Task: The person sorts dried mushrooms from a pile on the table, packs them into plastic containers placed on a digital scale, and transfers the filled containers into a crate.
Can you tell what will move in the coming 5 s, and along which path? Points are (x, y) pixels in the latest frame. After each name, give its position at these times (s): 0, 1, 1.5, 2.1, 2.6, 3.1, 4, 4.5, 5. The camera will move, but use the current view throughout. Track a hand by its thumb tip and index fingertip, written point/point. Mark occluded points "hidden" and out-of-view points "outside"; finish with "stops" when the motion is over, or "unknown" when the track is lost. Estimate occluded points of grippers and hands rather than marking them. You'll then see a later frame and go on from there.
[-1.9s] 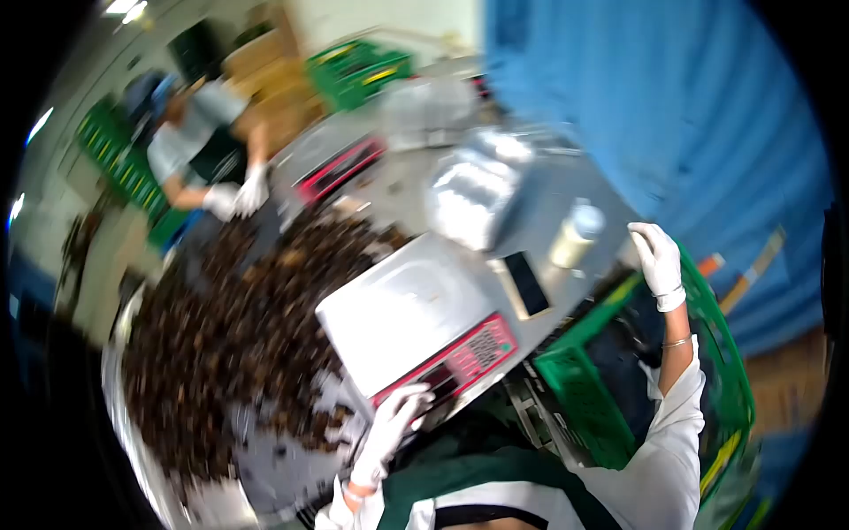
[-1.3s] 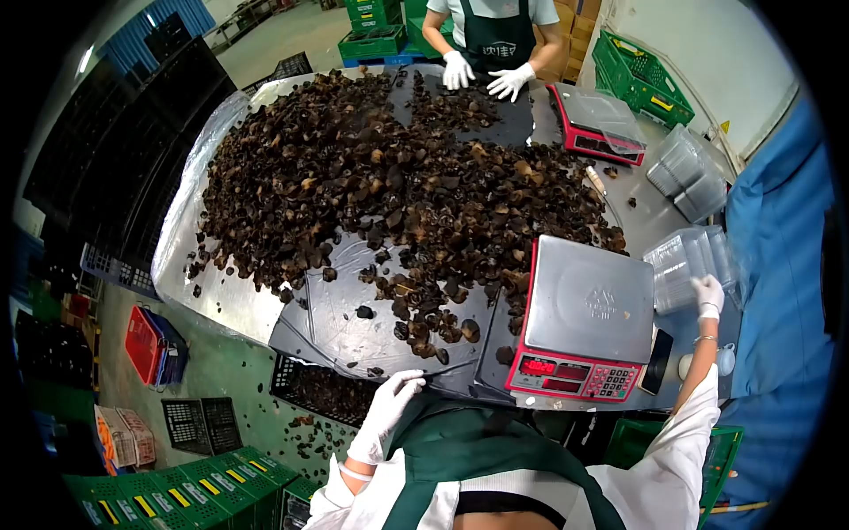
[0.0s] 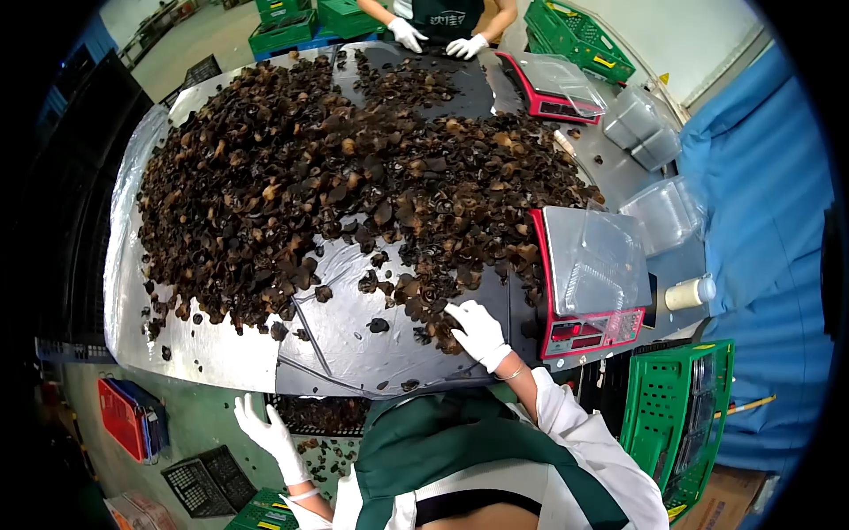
few dried mushroom pieces: hidden (541, 314) (612, 297) stops
handful of dark dried mushrooms: hidden hidden hidden hidden hidden hidden hidden (369, 338) (387, 348)
left hand: (266, 409)/(246, 397) (352, 415)/(354, 396) (404, 322)/(395, 302) (409, 355)/(416, 336) (434, 327)/(435, 304) (462, 323)/(459, 307) (413, 337)/(418, 321) (355, 330)/(359, 329) (394, 353)/(385, 338)
right hand: (453, 332)/(448, 307) (535, 312)/(539, 298) (545, 281)/(550, 261) (477, 346)/(466, 327) (492, 314)/(484, 297) (492, 313)/(488, 295) (487, 325)/(484, 311) (427, 310)/(426, 294) (444, 296)/(432, 294)

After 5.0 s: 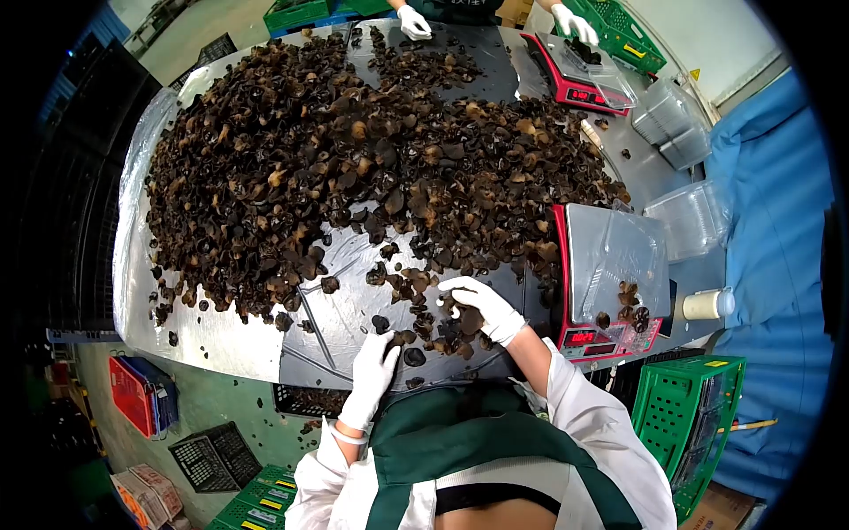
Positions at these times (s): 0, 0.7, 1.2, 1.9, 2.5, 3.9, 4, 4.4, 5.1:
handful of brown dried mushrooms: (464, 318) (444, 319) (551, 327) (643, 311) hidden hidden hidden hidden hidden
handful of dark dried mushrooms: (393, 344) (378, 353) (494, 314) hidden hidden hidden hidden hidden hidden
left hand: (399, 350)/(391, 334) (362, 346)/(377, 342) (472, 303)/(497, 300) (496, 297)/(499, 281) (299, 419)/(298, 411) (254, 375)/(257, 360) (258, 357)/(262, 344) (410, 373)/(404, 361) (357, 348)/(357, 349)
right hand: (455, 296)/(442, 293) (429, 312)/(422, 312) (565, 307)/(558, 306) (635, 352)/(645, 331) (629, 314)/(632, 309) (580, 304)/(579, 300) (476, 369)/(468, 355) (469, 317)/(470, 309) (455, 318)/(450, 308)

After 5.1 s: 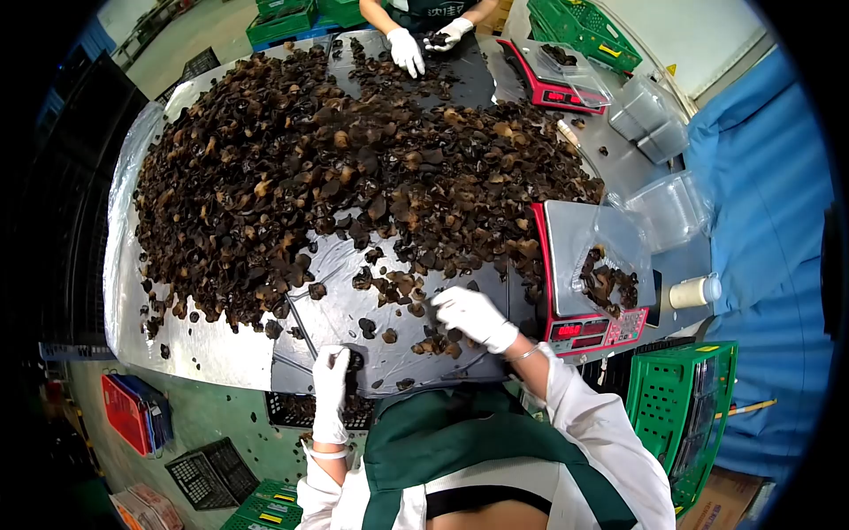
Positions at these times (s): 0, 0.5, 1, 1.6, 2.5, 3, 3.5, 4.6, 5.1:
left hand: (347, 352)/(346, 353) (328, 349)/(329, 342) (426, 352)/(419, 343) (352, 338)/(359, 327) (333, 311)/(334, 299) (429, 300)/(424, 295) (329, 357)/(326, 359) (383, 295)/(371, 269) (384, 296)/(375, 275)
right hand: (441, 316)/(435, 307) (454, 349)/(459, 333) (458, 342)/(455, 337) (465, 303)/(467, 284) (616, 266)/(616, 272) (445, 361)/(449, 303) (345, 397)/(326, 368) (464, 342)/(471, 309) (463, 343)/(472, 310)

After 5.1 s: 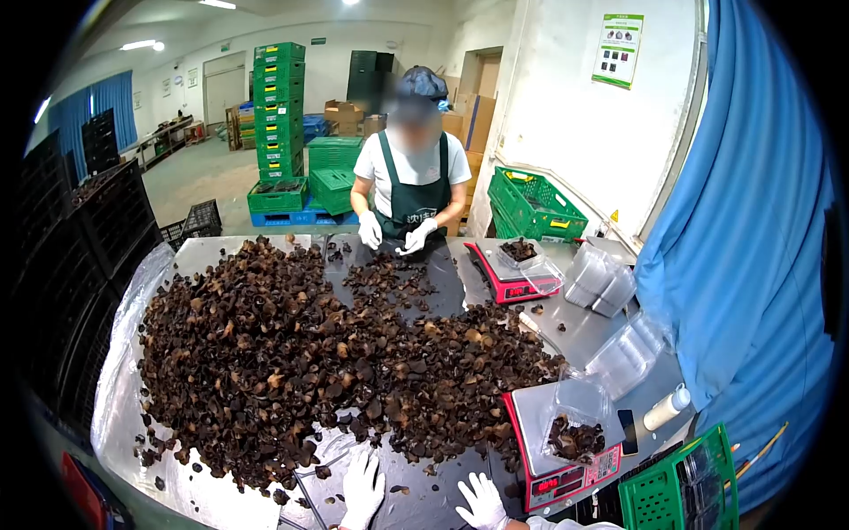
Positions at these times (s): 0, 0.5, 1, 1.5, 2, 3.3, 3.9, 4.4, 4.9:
left hand: (384, 477)/(375, 460) (384, 477)/(376, 461) (198, 316)/(201, 292) (136, 346)/(149, 323) (142, 358)/(155, 335) (371, 481)/(368, 482) (375, 487)/(372, 486) stops
right hand: (456, 509)/(460, 483) (456, 509)/(460, 483) outside outside outside (480, 481)/(470, 483) stops

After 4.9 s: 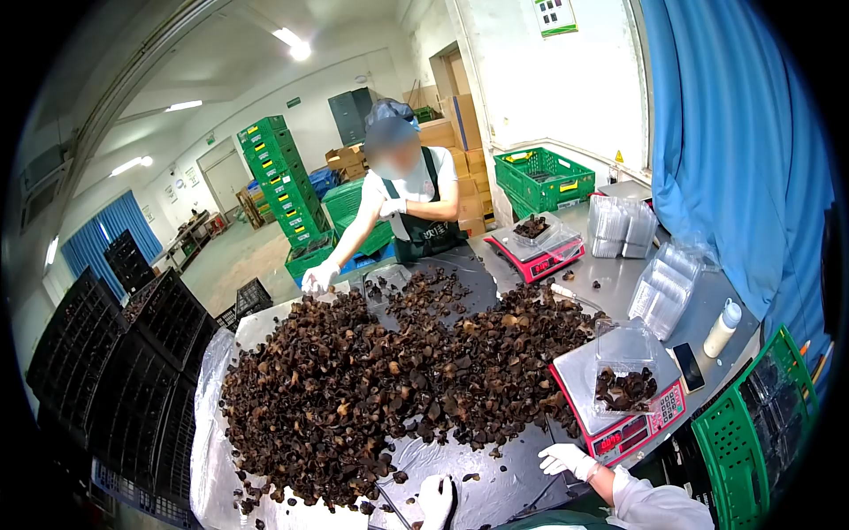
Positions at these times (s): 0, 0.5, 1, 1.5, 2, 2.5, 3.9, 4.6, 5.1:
left hand: (447, 480)/(444, 480) (447, 480)/(444, 479) (448, 480)/(445, 481) (447, 480)/(444, 480) (448, 480)/(445, 479) (448, 479)/(445, 480) (665, 454)/(671, 430) (621, 430)/(638, 424) (619, 463)/(645, 447)

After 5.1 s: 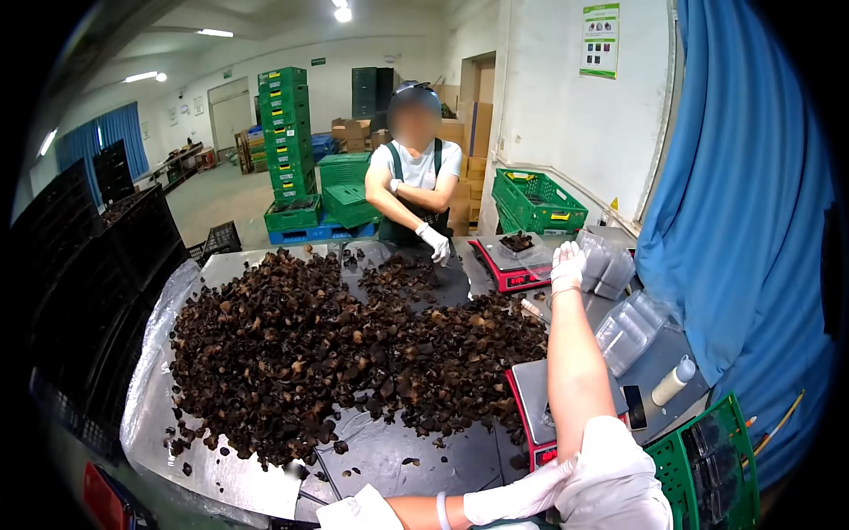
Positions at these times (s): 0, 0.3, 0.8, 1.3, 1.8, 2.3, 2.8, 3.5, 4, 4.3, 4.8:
left hand: (575, 459)/(595, 456) (564, 454)/(573, 449) (571, 471)/(582, 462) (570, 481)/(589, 473) (569, 481)/(584, 482) (573, 483)/(588, 484) (566, 489)/(576, 494) (557, 494)/(560, 506) (559, 489)/(569, 502) (562, 485)/(572, 498) (379, 495)/(377, 491)
right hand: (582, 250)/(572, 240) (572, 254)/(563, 246) (589, 271)/(580, 263) (605, 295)/(597, 289) (612, 313)/(603, 303) (618, 305)/(612, 292) (649, 287)/(647, 273) (739, 360)/(731, 323) (738, 366)/(728, 331) (720, 371)/(708, 336) (516, 419)/(512, 407)

